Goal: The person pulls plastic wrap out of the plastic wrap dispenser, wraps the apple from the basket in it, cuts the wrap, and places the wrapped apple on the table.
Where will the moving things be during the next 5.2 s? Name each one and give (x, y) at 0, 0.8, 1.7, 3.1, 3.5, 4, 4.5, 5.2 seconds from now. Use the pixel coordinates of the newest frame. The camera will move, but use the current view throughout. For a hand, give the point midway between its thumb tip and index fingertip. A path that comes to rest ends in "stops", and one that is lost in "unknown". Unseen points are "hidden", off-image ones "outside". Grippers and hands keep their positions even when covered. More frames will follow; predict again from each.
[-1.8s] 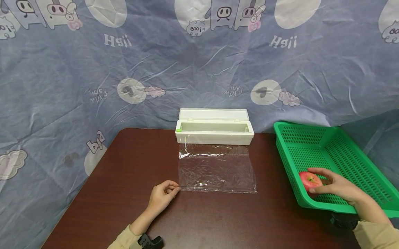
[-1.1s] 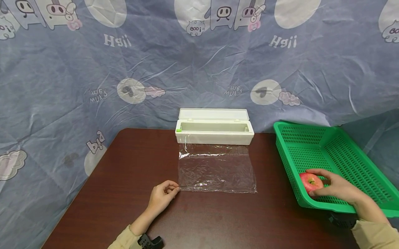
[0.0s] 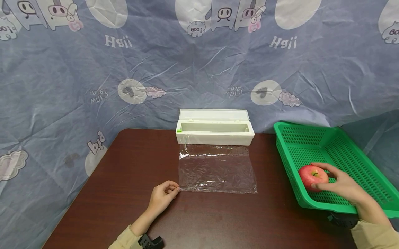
red apple: (314, 178) (317, 171) (306, 169) (256, 159) (242, 158) (230, 159) (223, 161) (220, 163)
right hand: (317, 173) (322, 166) (311, 164) (260, 155) (246, 155) (234, 155) (227, 157) (224, 160)

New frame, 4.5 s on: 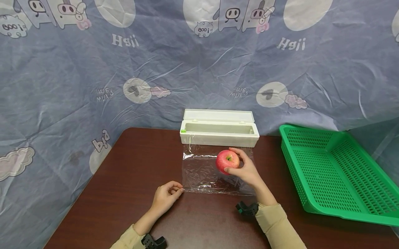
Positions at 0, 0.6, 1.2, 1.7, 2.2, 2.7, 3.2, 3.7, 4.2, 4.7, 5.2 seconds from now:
right hand: (232, 159) (228, 161) (226, 163) (226, 164) (227, 163) (228, 163) (233, 166) (243, 172) (257, 180) (264, 188) (263, 191)

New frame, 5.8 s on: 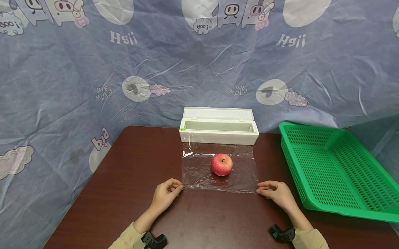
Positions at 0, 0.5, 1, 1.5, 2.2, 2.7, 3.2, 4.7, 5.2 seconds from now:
clear plastic wrap sheet: (219, 167) (220, 167) (220, 164) (220, 160) (219, 159) stops
left hand: (187, 187) (186, 185) (186, 177) (186, 169) (189, 162) (192, 159) (196, 158) (200, 161) (217, 165)
right hand: (262, 188) (264, 188) (265, 181) (266, 172) (262, 164) (259, 161) (253, 158) (252, 157) (236, 166)

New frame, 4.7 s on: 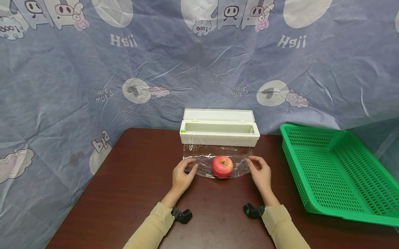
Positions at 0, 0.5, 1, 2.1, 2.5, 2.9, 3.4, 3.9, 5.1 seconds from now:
left hand: (201, 163) (217, 167) (223, 168) (222, 166) (222, 165) (221, 162) (220, 161) (219, 159) (226, 164)
right hand: (253, 159) (237, 168) (232, 169) (231, 168) (231, 167) (231, 165) (229, 167) (228, 168) (232, 165)

